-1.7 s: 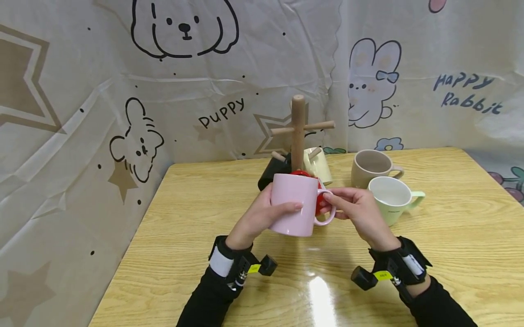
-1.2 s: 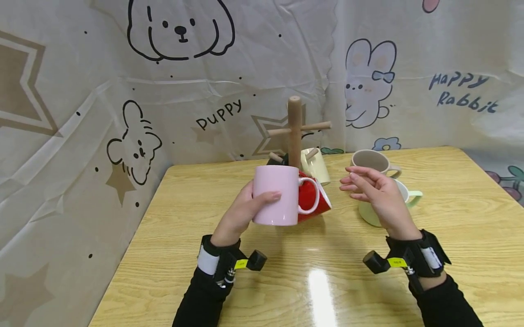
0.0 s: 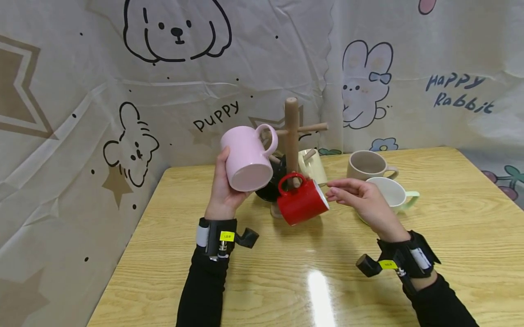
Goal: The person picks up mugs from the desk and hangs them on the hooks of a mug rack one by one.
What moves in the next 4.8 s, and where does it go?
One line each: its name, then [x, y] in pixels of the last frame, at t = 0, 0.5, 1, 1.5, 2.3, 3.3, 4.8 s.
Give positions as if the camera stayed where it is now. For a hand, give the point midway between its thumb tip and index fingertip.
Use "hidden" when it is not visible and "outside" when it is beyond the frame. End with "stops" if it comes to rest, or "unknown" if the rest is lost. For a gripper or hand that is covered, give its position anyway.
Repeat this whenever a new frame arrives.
pink mug: [246, 158] [250, 159] [255, 159] [264, 156] [268, 158] stops
left hand: [235, 148] [240, 149] [244, 149] [252, 147] [253, 154] [254, 155] [212, 168]
right hand: [321, 186] [319, 188] [319, 189] [319, 188] [316, 191] [313, 194] [319, 190]

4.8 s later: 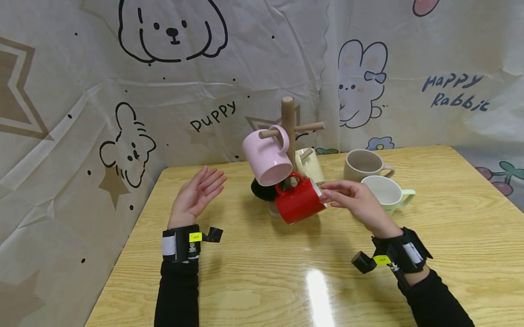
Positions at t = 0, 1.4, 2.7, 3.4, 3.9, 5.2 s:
left hand: [209, 167] [225, 194] unknown
right hand: [316, 188] [337, 174] [275, 116] [274, 116] [274, 114] [287, 114]

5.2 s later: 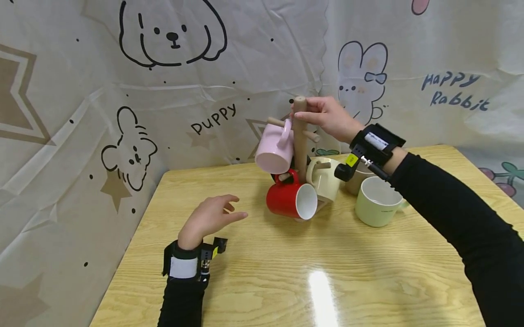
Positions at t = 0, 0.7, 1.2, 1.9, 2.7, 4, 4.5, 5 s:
light green ribbed mug: [378, 202] [378, 202] [378, 202] [378, 202] [378, 202] [386, 201] [374, 200] [350, 202]
right hand: [288, 115] [283, 120] [304, 128] [374, 177] [394, 188] [414, 194] [400, 189] [375, 189]

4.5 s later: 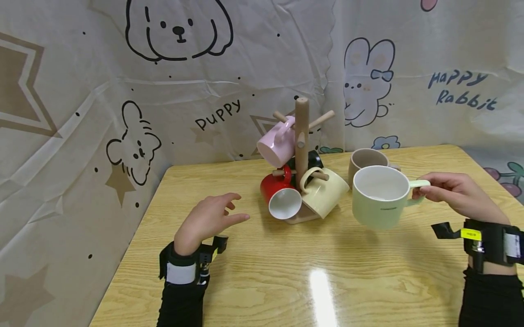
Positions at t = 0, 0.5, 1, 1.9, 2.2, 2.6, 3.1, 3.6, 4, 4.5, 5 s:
light green ribbed mug: [381, 197] [358, 198] [317, 200] [288, 210] [283, 216] [283, 216] [288, 212] [283, 185] [287, 170] [295, 167] [295, 168]
left hand: [240, 204] [240, 205] [243, 206] [260, 191] [269, 190] [276, 195] [286, 192] [267, 172] [265, 160] [272, 158] [272, 159]
right hand: [405, 187] [380, 187] [343, 190] [322, 203] [320, 207] [318, 207] [323, 196] [376, 167] [386, 160] [385, 162] [377, 165]

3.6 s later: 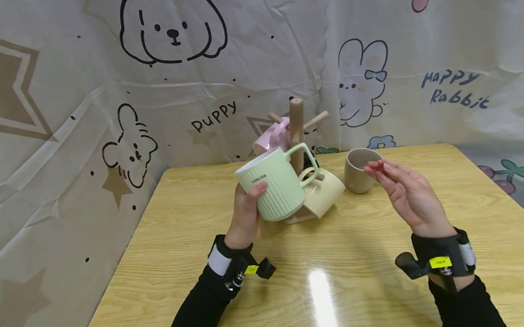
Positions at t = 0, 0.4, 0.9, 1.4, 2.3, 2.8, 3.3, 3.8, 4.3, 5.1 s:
light green ribbed mug: [273, 184] [279, 170] [288, 167] [287, 168] [290, 169] [284, 168] stops
left hand: [262, 173] [260, 161] [267, 159] [267, 160] [268, 167] [242, 164] [228, 186] [217, 200] stops
right hand: [369, 166] [379, 159] [378, 161] [371, 164] [362, 168] [361, 168] [357, 169] [345, 159] [310, 123] [312, 128]

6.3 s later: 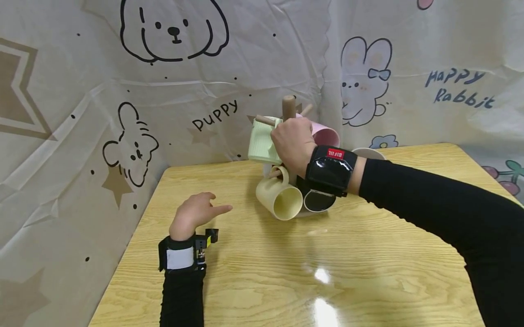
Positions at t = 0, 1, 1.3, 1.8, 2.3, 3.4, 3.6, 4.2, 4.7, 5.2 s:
taupe mug: [368, 153] [368, 153] [368, 153] [367, 172] [365, 173] [375, 187] [354, 207] [286, 235] [275, 231] [274, 228]
wooden mug rack: [290, 114] [290, 153] stops
left hand: [219, 201] [218, 200] [218, 201] [218, 201] [219, 200] [220, 200] [220, 200] [219, 199] [221, 199] [252, 186]
right hand: [282, 139] [373, 154] [388, 157] [376, 166] [378, 171] [398, 177] [384, 183] [333, 202] [322, 211] [319, 209]

